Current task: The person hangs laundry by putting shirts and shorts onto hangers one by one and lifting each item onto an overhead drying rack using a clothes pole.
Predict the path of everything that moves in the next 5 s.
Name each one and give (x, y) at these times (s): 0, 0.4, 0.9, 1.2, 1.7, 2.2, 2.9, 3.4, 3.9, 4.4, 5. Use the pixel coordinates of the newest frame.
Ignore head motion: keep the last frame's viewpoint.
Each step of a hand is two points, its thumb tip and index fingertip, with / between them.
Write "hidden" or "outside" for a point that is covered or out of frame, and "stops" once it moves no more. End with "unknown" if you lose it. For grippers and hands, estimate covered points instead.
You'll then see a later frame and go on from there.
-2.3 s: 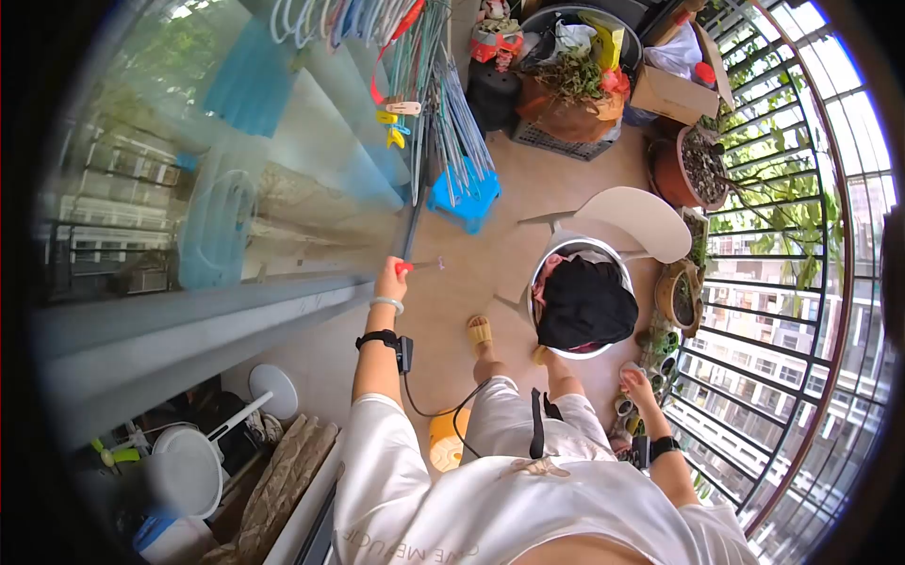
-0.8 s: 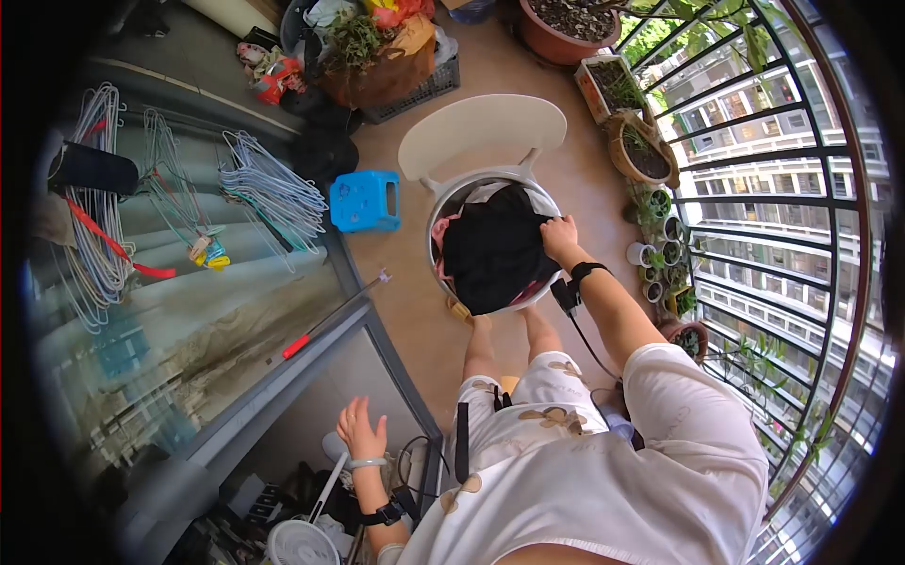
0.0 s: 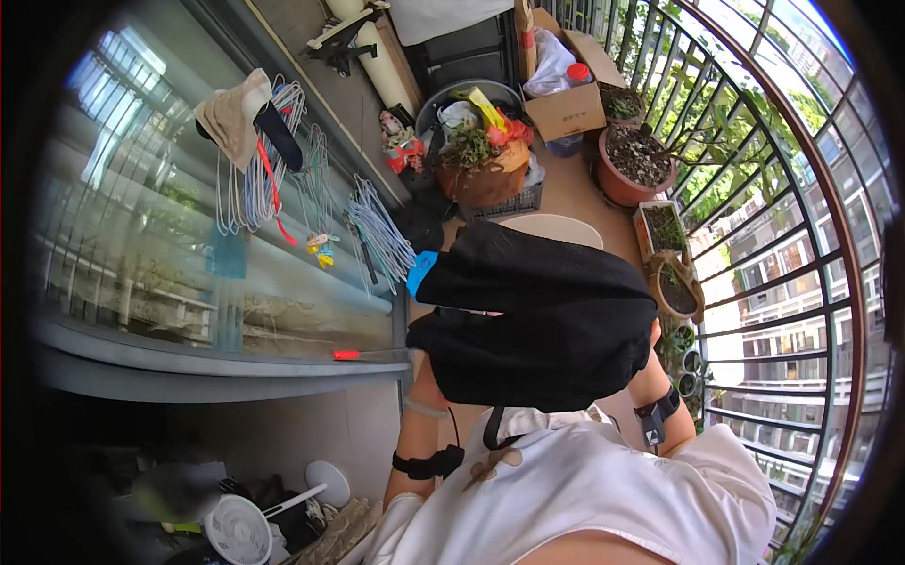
black T-shirt: (534, 318) (470, 313) (464, 324) (500, 309) (565, 299) (575, 308) (513, 314) (515, 318) (505, 369) (455, 424) (359, 461)
left hand: (431, 342)/(449, 324) (413, 330)/(421, 297) (423, 339)/(423, 284) (443, 335)/(395, 297) (493, 376)/(495, 335) (428, 309)/(409, 288) (298, 282)/(295, 270) (308, 328)/(307, 278) (304, 407)/(314, 369) (322, 543)/(305, 514) (312, 520)/(309, 510)
right hand: (656, 327)/(615, 292) (579, 351)/(580, 320) (512, 335)/(510, 274) (514, 259)/(501, 220) (629, 315)/(610, 220) (709, 293)/(716, 267) (739, 242)/(732, 230) (730, 224)/(736, 209) (700, 253)/(703, 247) (565, 288)/(568, 287) (400, 376)/(406, 370)

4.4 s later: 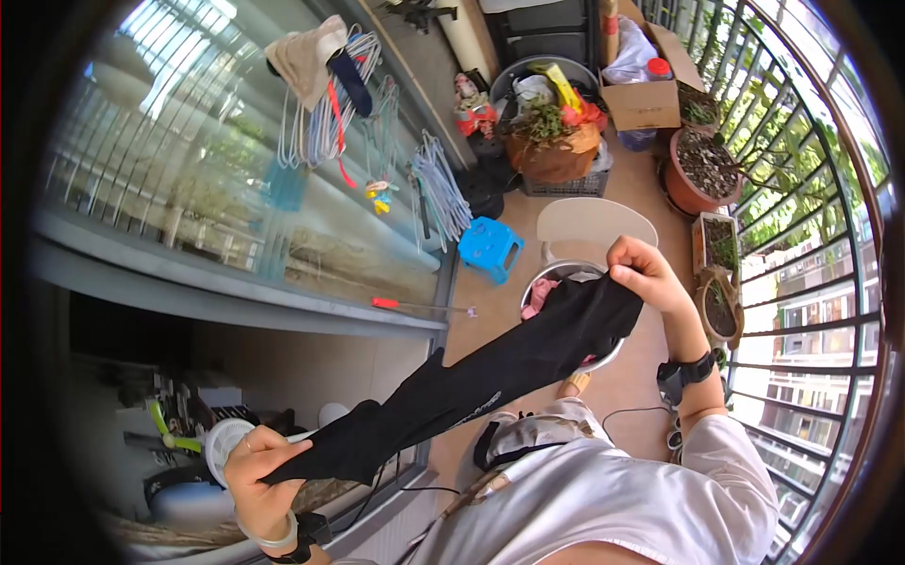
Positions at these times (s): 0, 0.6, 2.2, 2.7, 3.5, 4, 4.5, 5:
black T-shirt: (474, 384) (361, 406) (359, 345) (312, 375) (335, 451) (403, 478) (370, 481) (357, 488)
pale blue wire hanger: hidden hidden (442, 144) (457, 259) (319, 395) (414, 475) (454, 457) (430, 469)
left hand: (309, 472)/(301, 440) (310, 453)/(310, 443) (307, 403)/(309, 405) (285, 403)/(282, 400) (284, 440)/(287, 432) (299, 463)/(299, 457) (270, 452)/(280, 445) (274, 469)/(285, 455)
right hand: (611, 271)/(615, 271) (432, 330)/(440, 325) (454, 170)/(457, 169) (458, 295)/(481, 260) (403, 441)/(402, 422) (470, 480)/(462, 469) (511, 476)/(505, 472) (482, 486)/(483, 483)

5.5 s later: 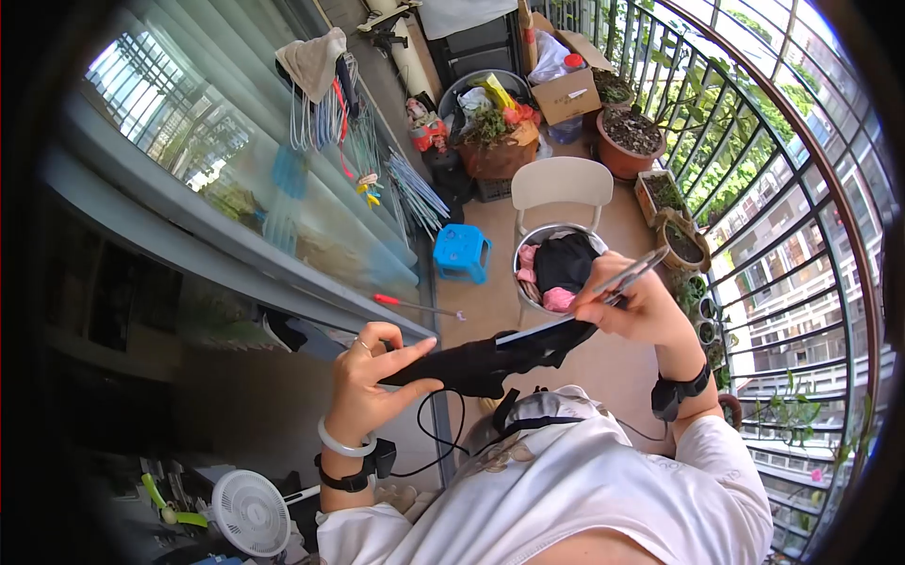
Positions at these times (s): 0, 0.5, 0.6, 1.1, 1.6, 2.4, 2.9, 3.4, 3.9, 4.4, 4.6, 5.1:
black T-shirt: (488, 360) (490, 350) (488, 345) (500, 342) (564, 333) (534, 321) (525, 332) (521, 346) (513, 347) (558, 314) (569, 306) (577, 252)
pale blue wire hanger: (566, 319) (557, 306) (564, 307) (575, 303) (506, 301) (423, 328) (432, 331) (485, 329) (545, 303) (686, 250) (697, 243) (738, 136)
left hand: (437, 390)/(428, 347) (405, 364)/(394, 336) (402, 361)/(392, 342) (382, 337)/(377, 319) (478, 326)/(472, 319) (412, 341)/(404, 334) (416, 344)/(406, 335) (456, 350)/(451, 330) (454, 344)/(418, 271) (430, 307)/(420, 292) (438, 307)/(431, 298) (421, 299)/(411, 291)
right hand: (578, 320)/(583, 309) (584, 296)/(589, 293) (595, 297)/(597, 293) (589, 297)/(593, 291) (628, 293)/(606, 238) (628, 291)/(636, 273) (664, 279)/(670, 251) (604, 333)/(599, 286) (562, 299)/(554, 296) (701, 237)/(679, 252) (714, 230)/(699, 245) (767, 113)/(730, 133)

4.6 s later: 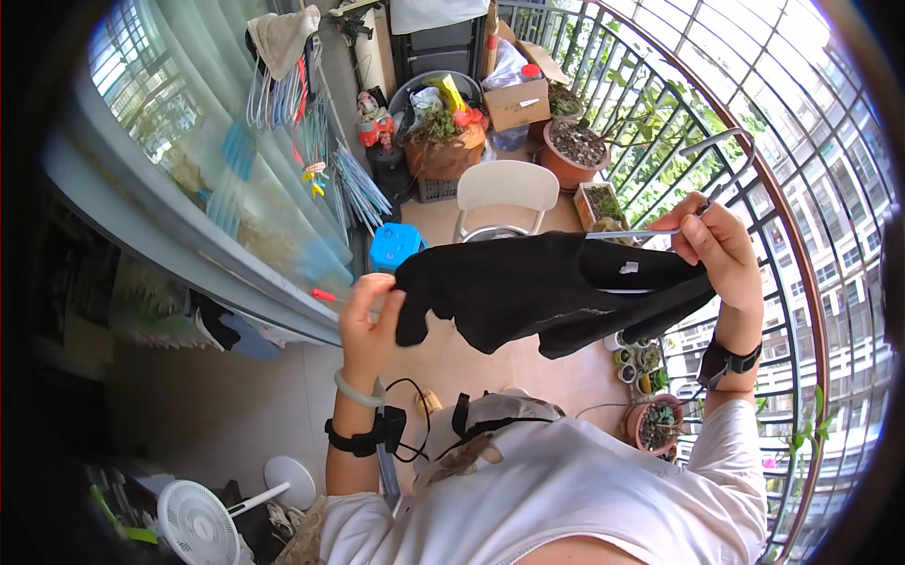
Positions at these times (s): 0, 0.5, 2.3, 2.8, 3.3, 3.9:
black T-shirt: (544, 290) (556, 236) hidden hidden (706, 164) (692, 266)
pale blue wire hanger: (672, 230) (715, 140) hidden hidden hidden (808, 243)
metal clothes pole with red handle: (335, 298) (335, 298) (335, 298) (335, 298) (335, 298) (371, 285)
left hand: (396, 295)/(389, 285) (376, 287)/(365, 278) unknown
right hand: (689, 218)/(673, 233) (743, 124)/(707, 138) unknown

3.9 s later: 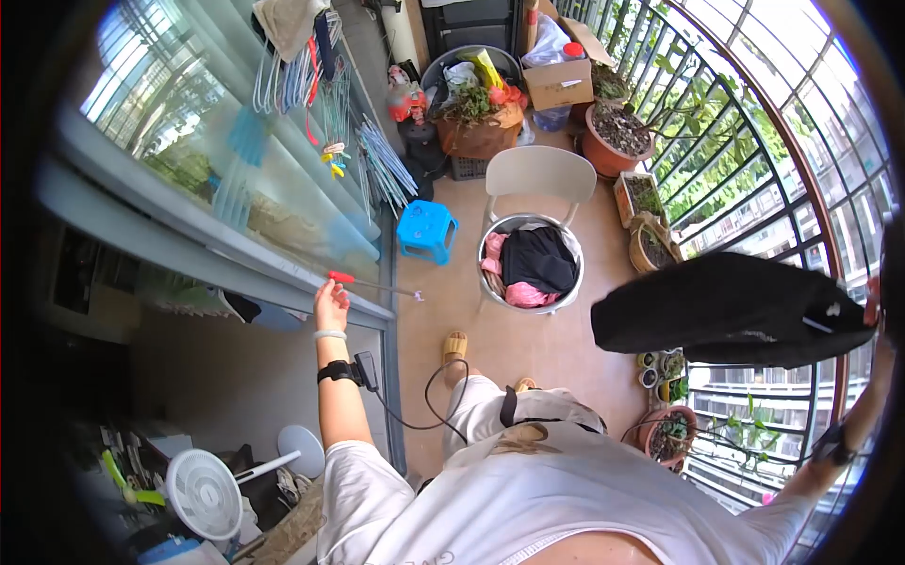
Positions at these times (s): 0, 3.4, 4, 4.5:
black T-shirt: (728, 308) hidden (795, 86) hidden

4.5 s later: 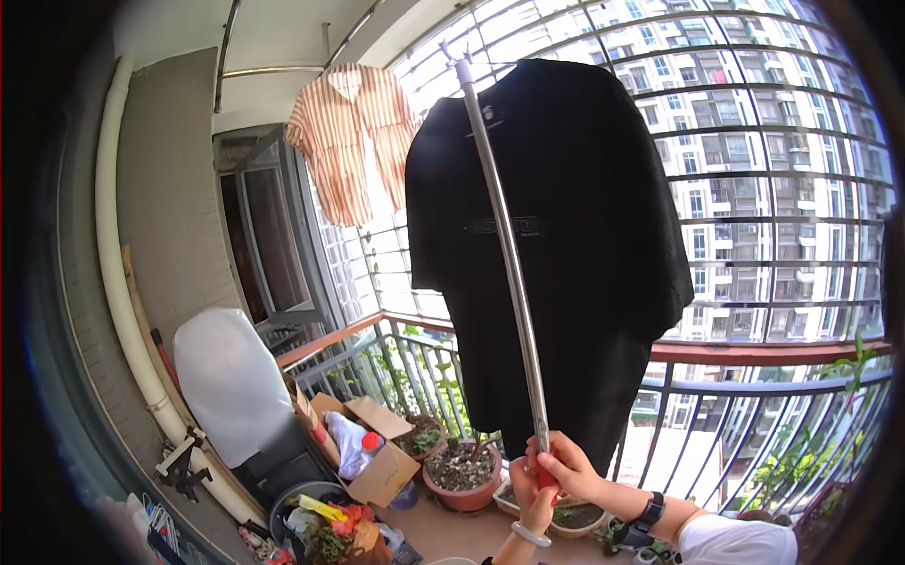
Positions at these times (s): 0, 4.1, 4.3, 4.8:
black T-shirt: (544, 261) (407, 222) stops
metal clothes pole with red handle: (509, 268) hidden (426, 285) (335, 434)

